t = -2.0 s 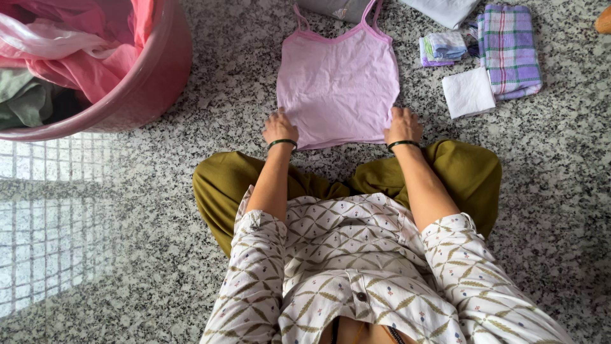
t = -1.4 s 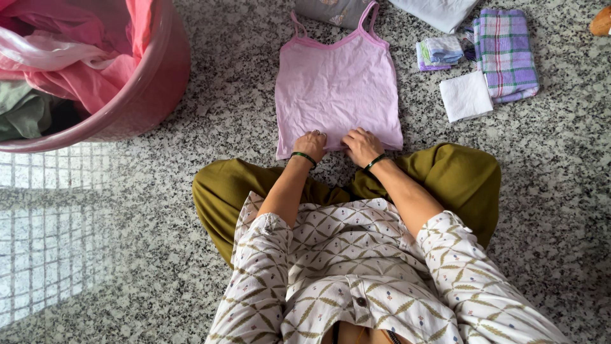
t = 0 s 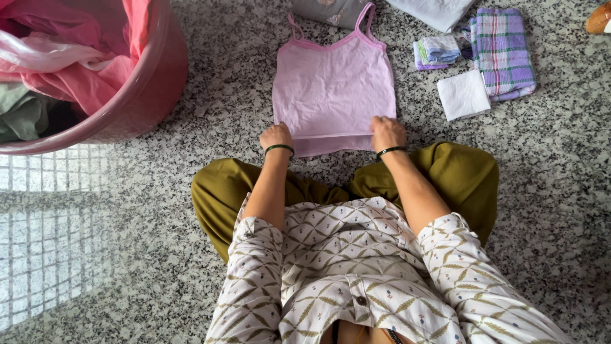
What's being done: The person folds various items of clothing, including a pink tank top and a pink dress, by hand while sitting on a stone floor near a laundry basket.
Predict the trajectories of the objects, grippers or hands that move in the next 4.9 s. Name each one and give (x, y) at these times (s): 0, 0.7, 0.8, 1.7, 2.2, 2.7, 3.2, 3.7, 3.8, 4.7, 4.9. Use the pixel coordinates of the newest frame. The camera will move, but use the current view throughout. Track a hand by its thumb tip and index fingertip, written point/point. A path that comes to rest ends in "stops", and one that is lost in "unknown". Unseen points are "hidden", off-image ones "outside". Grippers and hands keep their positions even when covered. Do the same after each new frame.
pink tank top: (334, 93) (334, 100) (335, 101) (337, 111) (339, 114) (340, 125) (338, 127) (341, 134) (341, 135) (339, 140) (340, 141)
left hand: (282, 132)/(278, 135) (270, 139)/(268, 138) (271, 140)/(268, 138) (283, 131)/(271, 128) (279, 139)/(269, 120) (284, 136)/(271, 132) (288, 117)/(285, 118) (281, 131)/(275, 129) (286, 132)/(274, 126) (290, 116)/(287, 109) (288, 115)/(286, 111)
right hand: (379, 130)/(377, 126) (398, 142)/(400, 138) (397, 145)/(401, 138) (396, 121)/(407, 111) (399, 130)/(404, 110) (391, 133)/(404, 115) (390, 114)/(387, 95) (400, 129)/(404, 104) (394, 123)/(404, 105) (385, 104)/(386, 98) (386, 102)/(387, 97)

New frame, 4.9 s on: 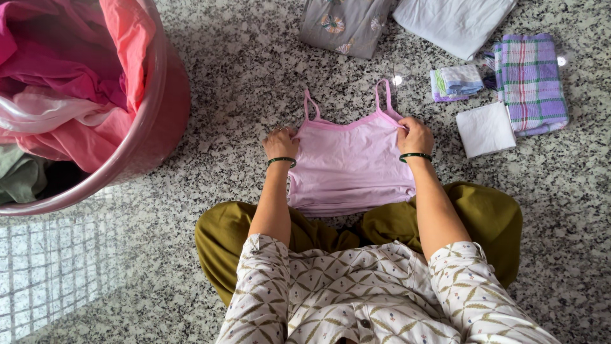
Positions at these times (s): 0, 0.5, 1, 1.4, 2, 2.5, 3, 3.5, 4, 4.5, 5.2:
pink tank top: (349, 165) (349, 164) (349, 165) (347, 165) (347, 156) (360, 60) (348, 143) (347, 144) (347, 140) (349, 133) (347, 129)
left hand: (296, 139)/(294, 134) (299, 130)/(295, 128) (288, 137)/(288, 126) (287, 133)/(281, 125) (282, 117)/(275, 107) (254, 78)/(243, 59) (301, 170)/(288, 161) (314, 160)/(301, 163) (310, 150)/(311, 146) (296, 150)/(279, 144) (293, 145)/(283, 145)
right hand: (399, 126)/(400, 120) (400, 126)/(403, 121) (410, 126)/(410, 119) (398, 129)/(406, 118) (405, 108)/(411, 96) (466, 56)/(474, 46) (397, 157)/(398, 152) (375, 161)/(381, 156) (386, 142)/(385, 140) (405, 155)/(416, 147) (405, 142)/(413, 139)

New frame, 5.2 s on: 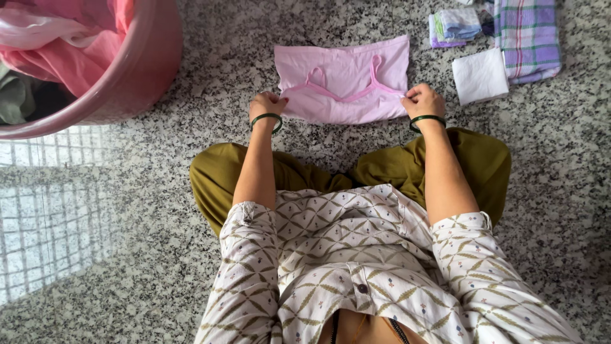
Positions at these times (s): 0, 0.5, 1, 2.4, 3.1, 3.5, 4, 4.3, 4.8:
pink tank top: (343, 82) (346, 79) (346, 81) (343, 81) (334, 92) (341, 100) (339, 59) (339, 83) (340, 85)
left hand: (288, 99)/(278, 99) (287, 89)/(287, 88) (298, 113)/(274, 108) (279, 80)/(269, 54) (251, 69)/(252, 64) (251, 69)/(254, 64) (257, 78)/(255, 62) (282, 118)/(278, 105) (294, 115)/(285, 112)
right hand: (400, 97)/(409, 93) (411, 77)/(411, 68) (406, 87)/(405, 76) (412, 80)/(424, 56) (428, 73)/(429, 66) (433, 73)/(433, 66) (423, 85)/(419, 76) (402, 119)/(399, 113) (403, 113)/(408, 106)

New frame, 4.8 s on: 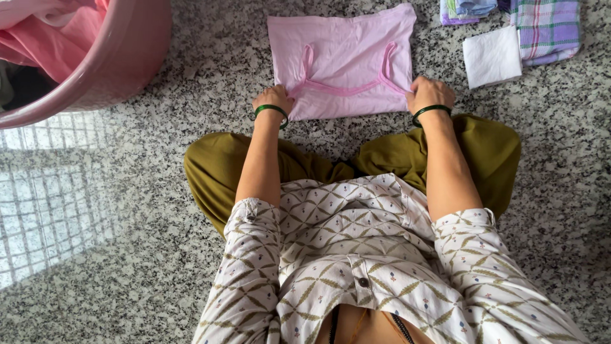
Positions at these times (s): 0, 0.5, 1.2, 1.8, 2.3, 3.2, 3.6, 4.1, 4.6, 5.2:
pink tank top: (342, 65) (345, 71) (344, 73) (332, 70) (334, 69) (332, 63) (326, 69) (363, 59) (354, 58) (344, 58)
left hand: (293, 97)/(283, 94) (286, 58)/(267, 53) (290, 37)/(281, 44) (338, 68)/(339, 40) (327, 35)/(319, 21) (340, 39)/(325, 3) (278, 97)/(252, 85) (319, 98)/(306, 81) (321, 101)/(312, 103) (328, 97)/(325, 105)
right hand: (407, 95)/(412, 88) (337, 136)/(325, 119) (337, 146)/(323, 130) (337, 148)/(323, 132) (336, 149)/(326, 138) (336, 124)/(324, 112) (391, 82)/(416, 65) (422, 69)/(434, 68) (387, 63)/(395, 59) (326, 120)/(326, 87)

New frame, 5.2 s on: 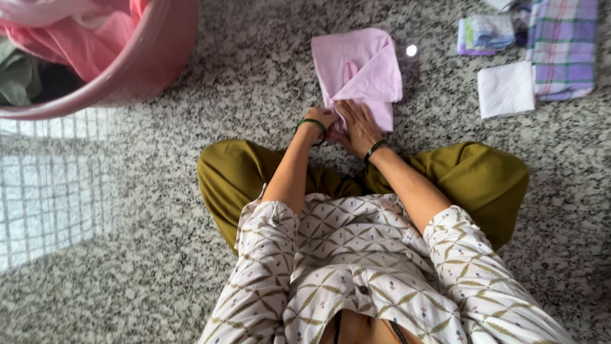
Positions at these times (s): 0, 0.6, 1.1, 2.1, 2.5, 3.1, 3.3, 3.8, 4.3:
pink tank top: (359, 76) (368, 72) (365, 73) (342, 111) (339, 112) (342, 140) (338, 113) (357, 100) (359, 100)
left hand: (340, 113)/(336, 120) (356, 110)/(361, 104) (341, 96)/(338, 90) (339, 103)/(331, 96) (332, 101)/(334, 84) (336, 122)/(337, 115) (326, 98)/(324, 86) (318, 142)/(320, 126) (342, 123)/(340, 89)
right hand: (336, 135)/(340, 103) (366, 106)/(365, 91) (362, 102)/(347, 88) (351, 115)/(360, 91) (363, 106)/(356, 92) (350, 139)/(352, 120) (372, 110)/(373, 109) (418, 131)/(412, 120) (350, 116)/(344, 92)

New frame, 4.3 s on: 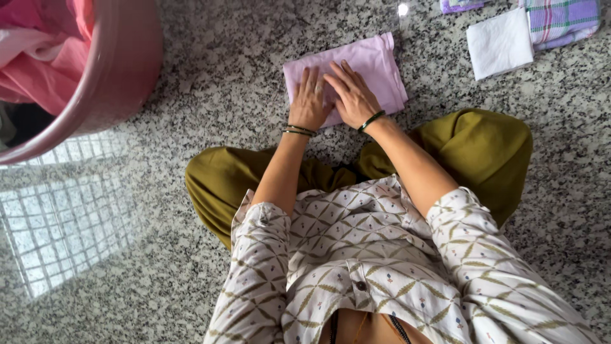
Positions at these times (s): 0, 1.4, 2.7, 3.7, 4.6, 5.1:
pink tank top: (346, 79) (348, 99) (355, 100) (352, 98) (341, 91) (347, 87)
left hand: (332, 106)/(324, 71) (310, 76)/(300, 70) (314, 84)/(308, 76) (309, 81)/(301, 74) (291, 70)/(281, 76) (306, 88)/(298, 86)
right hand: (339, 99)/(327, 74) (387, 55)/(391, 54) (403, 40)/(407, 35) (405, 40)/(418, 26) (379, 60)/(393, 35) (338, 138)/(331, 87)

